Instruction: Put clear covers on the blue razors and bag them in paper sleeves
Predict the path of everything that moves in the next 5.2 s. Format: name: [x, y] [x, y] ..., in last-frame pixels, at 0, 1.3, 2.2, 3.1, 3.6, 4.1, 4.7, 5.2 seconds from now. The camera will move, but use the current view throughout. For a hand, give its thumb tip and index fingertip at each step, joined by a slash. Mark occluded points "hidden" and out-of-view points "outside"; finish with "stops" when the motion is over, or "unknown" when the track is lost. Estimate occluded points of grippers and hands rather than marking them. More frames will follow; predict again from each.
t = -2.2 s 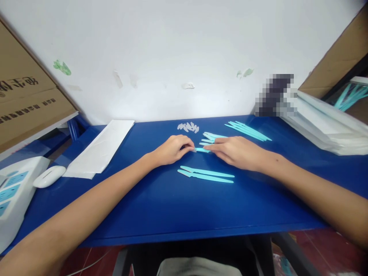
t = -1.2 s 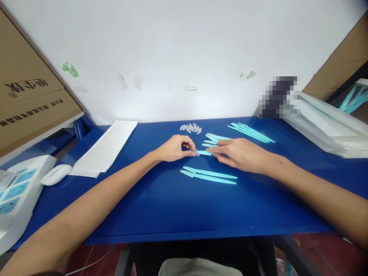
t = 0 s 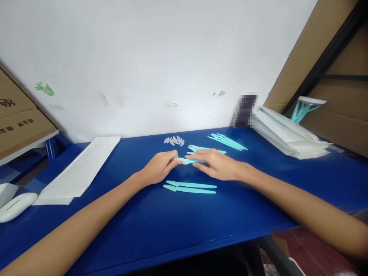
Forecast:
blue razor: [191, 161] [200, 157] [200, 157] hidden hidden hidden hidden hidden
clear razor cover: [180, 159] [190, 154] [190, 154] hidden hidden hidden hidden hidden
pair of blue razors: [191, 188] [191, 188] [188, 186] [192, 180] [193, 193] [196, 178] [201, 159] [200, 158]
clear razor cover: hidden hidden hidden hidden [166, 149] [167, 150] [180, 164] [180, 164]
left hand: [181, 159]/[173, 166] [163, 154]/[161, 153] [162, 150]/[162, 152] [169, 151]/[170, 143] [161, 145]/[162, 149] [169, 149]/[167, 149] [178, 166]/[179, 163] [179, 166]/[180, 164]
right hand: [194, 165]/[185, 164] [201, 150]/[199, 147] [189, 194]/[195, 185] [196, 182]/[195, 182] [200, 193]/[200, 191] [203, 182]/[205, 181] [205, 162]/[204, 162] [206, 161]/[205, 161]

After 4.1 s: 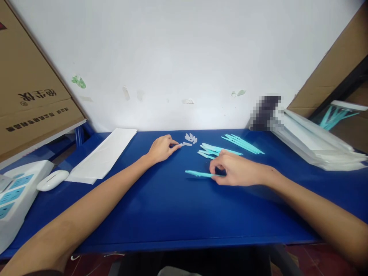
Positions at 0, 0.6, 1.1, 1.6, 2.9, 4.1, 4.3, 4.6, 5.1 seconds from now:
pair of blue razors: [208, 176] [214, 157] [213, 157] [211, 161] [208, 161] [210, 164] [210, 163] [213, 156] [220, 160]
clear razor cover: [179, 146] [191, 160] [192, 161] [192, 161] [191, 161] [193, 161] [194, 161] [197, 154] [201, 153]
left hand: [182, 145]/[179, 145] [191, 162]/[191, 160] [191, 162]/[192, 160] [191, 162]/[192, 160] [190, 163]/[192, 161] [193, 162]/[195, 161] [195, 162]/[196, 161] [193, 154]/[195, 147] [190, 155]/[194, 146]
right hand: [215, 180]/[217, 179] [218, 161]/[216, 161] [220, 160]/[218, 160] [215, 164]/[208, 163] [215, 162]/[208, 164] [207, 165]/[199, 163] [208, 165]/[200, 162] [216, 158]/[213, 157] [223, 147]/[226, 148]

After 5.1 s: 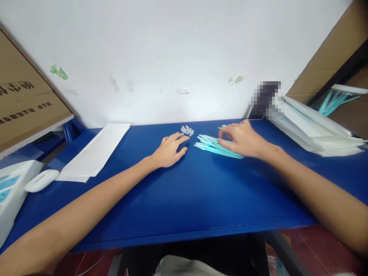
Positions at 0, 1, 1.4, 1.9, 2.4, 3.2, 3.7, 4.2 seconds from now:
bunch of capped blue razors: [217, 146] [215, 144] [216, 147] [238, 125] [212, 137] [203, 157] [206, 152] [207, 153]
white paper sleeve: [99, 150] [99, 150] [99, 150] [99, 147] [128, 131] [169, 147] [184, 153] [166, 161]
left hand: [187, 148]/[190, 139] [186, 148]/[188, 138] [150, 135]/[144, 126] [125, 138]/[105, 128] [146, 138]/[136, 116] unknown
right hand: [220, 138]/[223, 139] [216, 153]/[213, 136] [221, 152]/[220, 151] [219, 128]/[225, 129] [207, 141]/[213, 145] [206, 156]/[213, 157] stops

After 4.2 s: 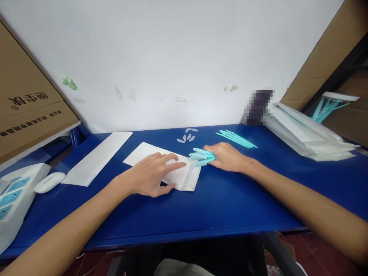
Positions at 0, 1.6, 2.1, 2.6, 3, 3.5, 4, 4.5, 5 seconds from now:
bunch of capped blue razors: [204, 157] [187, 128] hidden hidden hidden hidden hidden hidden hidden
white paper sleeve: [165, 165] [158, 159] [204, 139] [279, 151] stops
bunch of blue razors: [236, 139] [236, 139] [236, 139] [236, 139] [230, 135] [203, 149] [203, 151] [206, 151] [206, 151]
pile of clear razor covers: [187, 136] [187, 136] [187, 136] [187, 136] [187, 136] [187, 135] [182, 142] [171, 153] [172, 151]
blue razor: hidden hidden hidden hidden hidden hidden [202, 145] [205, 143] [209, 138]
left hand: [174, 184]/[185, 166] [181, 157]/[180, 139] [185, 126]/[176, 96] [134, 140]/[127, 136] [154, 142]/[152, 136] [190, 130]/[195, 128] [181, 151]/[188, 145] [176, 158]/[181, 149] [174, 155]/[177, 148]
right hand: [204, 159]/[211, 160] [191, 136]/[184, 126] [210, 53]/[230, 71] [307, 114]/[334, 123] [235, 138]/[237, 139] [213, 150]/[204, 150] [211, 146]/[205, 146] [212, 143]/[209, 145] [213, 140]/[210, 142]

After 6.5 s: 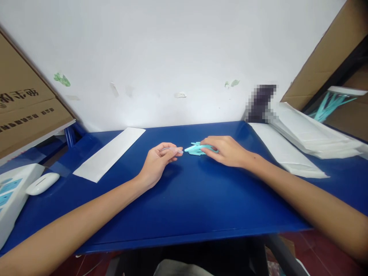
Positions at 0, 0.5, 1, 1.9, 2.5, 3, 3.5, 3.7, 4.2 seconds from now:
blue razor: [201, 147] [196, 154] [201, 165] stops
clear razor cover: [181, 150] [185, 155] [184, 168] stops
blue razor: hidden hidden [204, 152] [201, 146] [194, 160] [202, 165] stops
clear razor cover: hidden hidden [170, 157] [178, 148] [182, 162] [188, 175] stops
blue razor: hidden hidden hidden hidden hidden [204, 151] [203, 145] [203, 140] [197, 147]
clear razor cover: hidden hidden hidden hidden hidden [174, 154] [179, 161] [177, 162] [176, 149]
left hand: [180, 149]/[177, 149] [186, 158]/[181, 157] [174, 157]/[176, 154] [177, 148]/[172, 146] [185, 164]/[186, 161] [172, 156]/[173, 155] [173, 161]/[176, 162] [170, 160]/[177, 161] [176, 149]/[171, 149]
right hand: [202, 149]/[201, 149] [200, 154]/[202, 159] [209, 152]/[209, 156] [207, 150]/[206, 153] [201, 160]/[198, 163] [213, 152]/[212, 153] [211, 149]/[213, 151] [211, 142]/[209, 144] [205, 149]/[202, 151]

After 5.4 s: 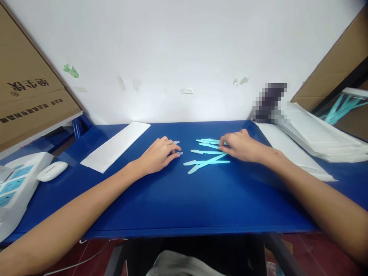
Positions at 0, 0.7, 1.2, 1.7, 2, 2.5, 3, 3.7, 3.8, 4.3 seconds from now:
blue razor: [213, 146] [203, 143] [201, 149] [200, 150] [208, 148] stops
clear razor cover: [180, 153] [181, 153] [185, 150] [185, 150] [193, 145] stops
blue razor: hidden hidden [204, 141] [204, 141] [211, 141] [212, 145] [201, 147] [199, 151] [198, 153] [210, 153]
clear razor cover: hidden hidden hidden hidden hidden [179, 155] [180, 149] [185, 151] [183, 157] [196, 156]
blue razor: hidden hidden hidden hidden [211, 137] [211, 137] [211, 137] [211, 137] [211, 137] [219, 137]
left hand: [181, 154]/[181, 153] [178, 153]/[181, 155] [181, 151]/[182, 152] [186, 153]/[188, 147] [173, 146]/[175, 143] [182, 154]/[178, 155] [182, 151]/[178, 151] [186, 151]/[182, 151] [182, 149]/[181, 143] [173, 147]/[171, 149]
right hand: [220, 147]/[222, 150] [213, 143]/[207, 143] [208, 150]/[201, 150] [204, 152]/[198, 150] [221, 143]/[218, 144] [218, 148]/[222, 151] [212, 146]/[210, 150] [207, 150]/[204, 154] [207, 151]/[206, 153] [229, 139]/[227, 142]

